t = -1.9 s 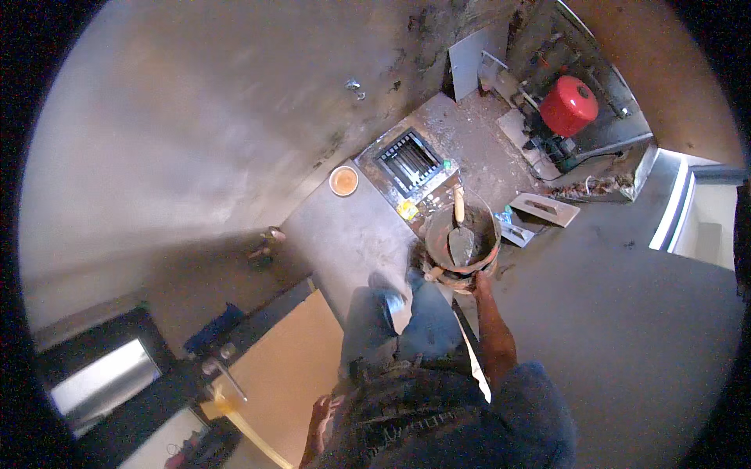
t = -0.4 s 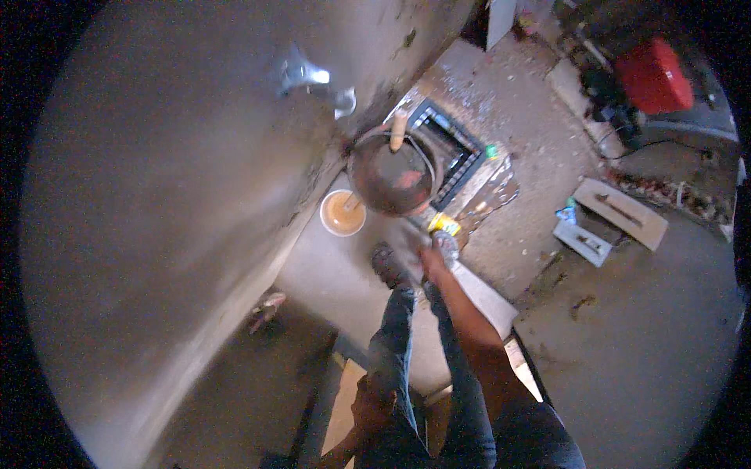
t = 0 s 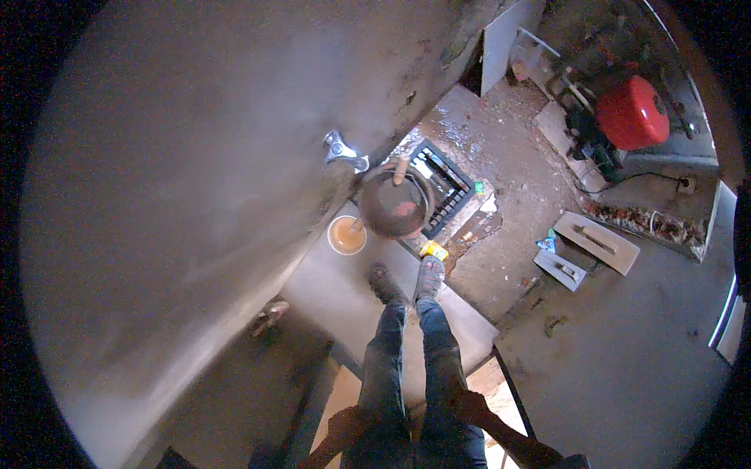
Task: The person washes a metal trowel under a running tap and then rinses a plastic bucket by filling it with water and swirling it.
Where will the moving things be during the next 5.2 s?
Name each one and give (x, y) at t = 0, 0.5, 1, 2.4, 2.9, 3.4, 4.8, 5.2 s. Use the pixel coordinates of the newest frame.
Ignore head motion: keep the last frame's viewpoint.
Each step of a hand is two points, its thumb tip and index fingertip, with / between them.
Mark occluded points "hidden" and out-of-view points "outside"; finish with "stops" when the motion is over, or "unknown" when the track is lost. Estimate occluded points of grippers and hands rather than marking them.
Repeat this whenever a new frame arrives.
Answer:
chrome tap handle: (337, 148) (337, 148) (337, 148) (332, 130) (330, 138) (328, 146) (332, 152) (332, 152)
left hand: (374, 418)/(366, 415) (382, 399)/(377, 400) (338, 332)/(335, 326) (367, 147)/(356, 144) (364, 130)/(343, 140) (356, 163)/(333, 151) (389, 223)/(381, 215) (366, 194)/(363, 196)
right hand: (448, 406)/(452, 380) (440, 416)/(440, 386) (463, 378)/(467, 356) (377, 142)/(369, 144) (370, 148)/(362, 152) (368, 137)/(361, 144) (406, 209)/(399, 202) (399, 179)/(397, 164)

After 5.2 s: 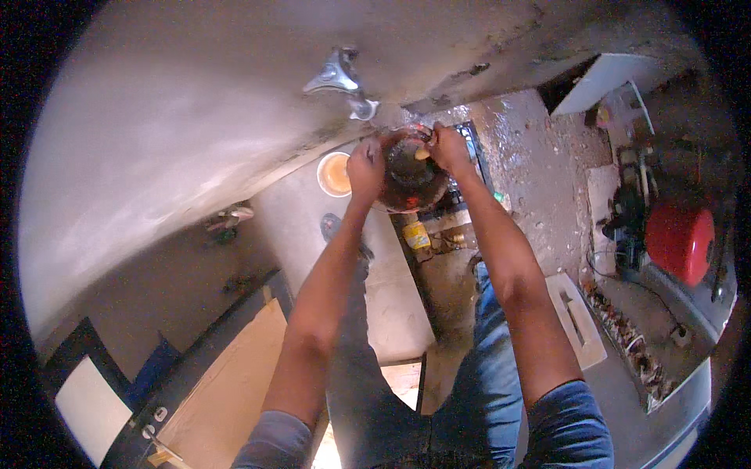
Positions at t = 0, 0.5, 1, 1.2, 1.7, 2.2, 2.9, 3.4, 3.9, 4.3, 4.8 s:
orange plastic bucket: (408, 171) (419, 167) (429, 169) (453, 169) (436, 161) (439, 162) (433, 164) (430, 172) stops
metal trowel with wooden handle: (414, 158) (423, 174) (431, 169) (438, 173) (431, 165) (438, 157) (434, 152) (441, 137) (411, 125) (420, 138) (429, 162)
left hand: (381, 144)/(377, 144) (375, 144)/(372, 130) (381, 133)/(374, 122) (411, 133)/(402, 126) (388, 125)/(385, 126) (384, 133)/(386, 143) (387, 146)/(384, 158) (404, 127)/(399, 127) (417, 137)/(415, 125) (421, 139)/(409, 135) (325, 110)/(304, 84)
right hand: (426, 147)/(433, 130) (436, 187)/(447, 169) (435, 179)/(449, 164) (443, 182)/(453, 169) (436, 172)/(454, 159) (450, 173)/(459, 154) (456, 186)/(465, 172) (477, 173)/(485, 169) (457, 134)/(460, 116) (432, 119)/(442, 121) (440, 181)/(428, 194)

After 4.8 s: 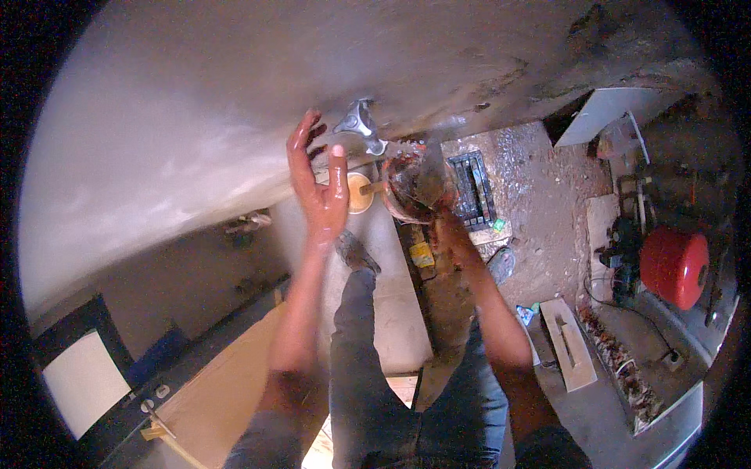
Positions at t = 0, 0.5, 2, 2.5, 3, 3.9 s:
metal trowel with wooden handle: (432, 183) (416, 151) (401, 157) (392, 160) (386, 163) (415, 156)
left hand: (342, 139)/(326, 116) (342, 110)/(336, 119) (371, 140)/(370, 135) (362, 144)/(360, 136) (371, 148)/(381, 142) (428, 172)/(427, 162)
right hand: (440, 202)/(429, 213) (389, 160)/(391, 163) (404, 147)/(399, 149) (406, 150)/(405, 152) (407, 165)/(408, 141) (441, 186)/(445, 185)

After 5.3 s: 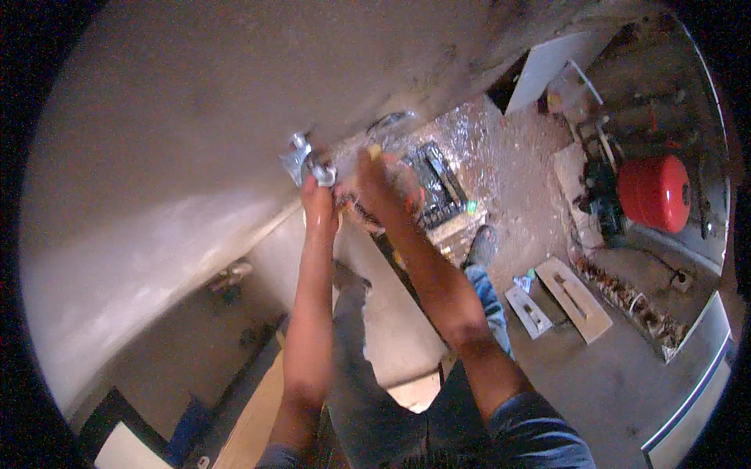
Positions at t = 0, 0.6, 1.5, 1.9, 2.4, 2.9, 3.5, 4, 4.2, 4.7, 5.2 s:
orange plastic bucket: (393, 195) (393, 195) (393, 195) (393, 195) (393, 195) (393, 195) (370, 206) (386, 189) (375, 194) (390, 191) (390, 191)
metal trowel with wooden handle: (343, 171) (377, 196) (323, 188) (347, 196) (354, 183) (333, 174) (285, 235) (303, 272) (303, 274) (328, 250) (295, 318)
second metal trowel with wooden handle: (331, 211) (331, 211) (331, 211) (331, 211) (331, 211) (331, 211) (331, 211) (331, 211) (331, 211) (366, 183) (327, 226)
left hand: (325, 168)/(328, 164) (378, 190)/(373, 177) (319, 178)/(324, 170) (335, 179)/(337, 176) (365, 183)/(358, 178) (331, 183)/(335, 174) (289, 234)/(305, 222) (297, 272)/(306, 269) (298, 270)/(306, 270) (322, 260)/(333, 256) (301, 331)/(307, 329)
right hand: (367, 150)/(369, 155) (393, 201)/(385, 176) (328, 172)/(327, 161) (353, 187)/(354, 173) (382, 173)/(371, 167) (383, 179)/(376, 159) (364, 161)/(362, 162) (383, 219)/(387, 205) (373, 220)/(381, 206) (369, 183)/(364, 185) (307, 245)/(307, 252)

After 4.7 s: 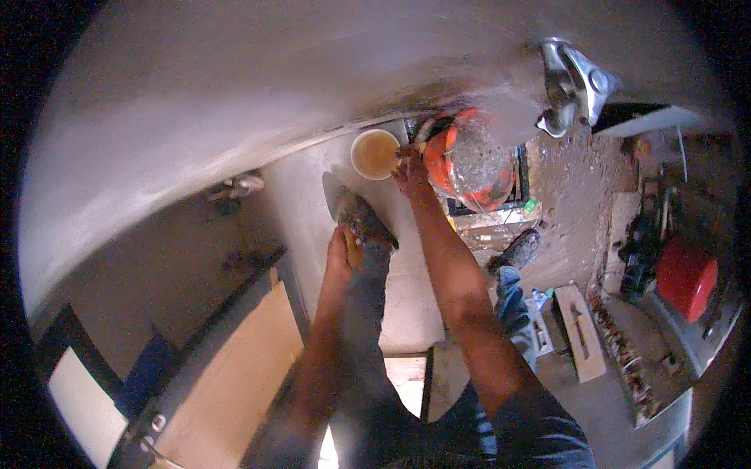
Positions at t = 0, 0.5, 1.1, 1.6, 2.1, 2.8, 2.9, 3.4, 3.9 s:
metal trowel with wooden handle: (344, 215) (298, 294) (485, 218) (493, 141) (483, 143) (496, 167) (494, 164) (506, 150) (487, 159)
second metal trowel with wooden handle: (406, 151) (359, 187) (450, 167) (423, 140) (387, 180) (495, 136) (508, 137) (469, 156) (451, 167)
left hand: (335, 224)/(348, 223) (304, 312)/(309, 309) (425, 199)/(420, 198) (404, 160)/(385, 155) (370, 213)/(358, 204) (468, 168)/(460, 195) (480, 166)/(467, 186) (445, 193)/(435, 165) (439, 203)/(428, 181)
right hand: (412, 152)/(403, 152) (327, 203)/(324, 212) (482, 247)/(468, 253) (471, 143)/(451, 136) (444, 137)/(425, 142) (489, 200)/(480, 194) (486, 196)/(477, 192) (498, 224)/(504, 214) (476, 223)/(483, 215)

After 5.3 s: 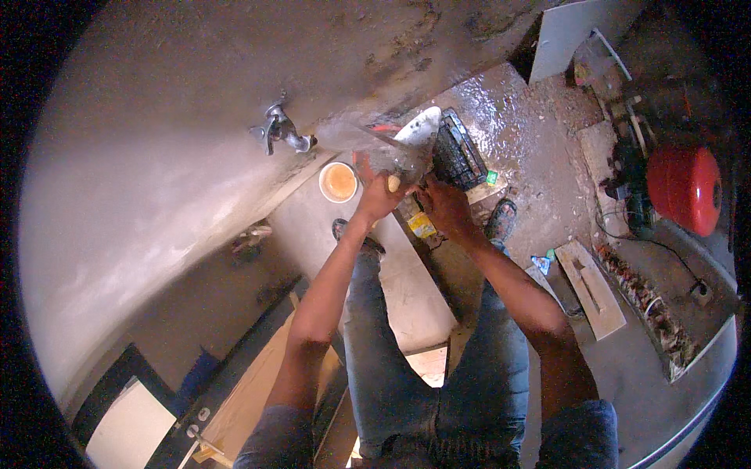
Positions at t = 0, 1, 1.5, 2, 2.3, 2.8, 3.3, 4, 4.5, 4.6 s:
metal trowel with wooden handle: (419, 141) (423, 153) (418, 147) (438, 149) (438, 148) (430, 141) (455, 129) (431, 156) (478, 134) (482, 137)
second metal trowel with wooden handle: (388, 150) (373, 141) (386, 143) (388, 149) (385, 149) (381, 147) (408, 126) (416, 123) (413, 134) (409, 143)
left hand: (409, 184)/(395, 167) (363, 183)/(363, 167) (377, 184)/(373, 168) (390, 185)/(385, 169) (390, 185)/(380, 173) (388, 186)/(382, 171) (397, 165)/(394, 157) (414, 172)/(414, 160) (410, 178)/(419, 176) (396, 176)/(414, 178)
right hand: (414, 191)/(424, 183) (430, 186)/(436, 179) (444, 168)/(453, 161) (437, 182)/(444, 174) (432, 182)/(436, 168) (435, 178)/(437, 166) (446, 171)/(442, 170) (435, 182)/(439, 182) (466, 177)/(461, 186) (470, 178)/(464, 189)

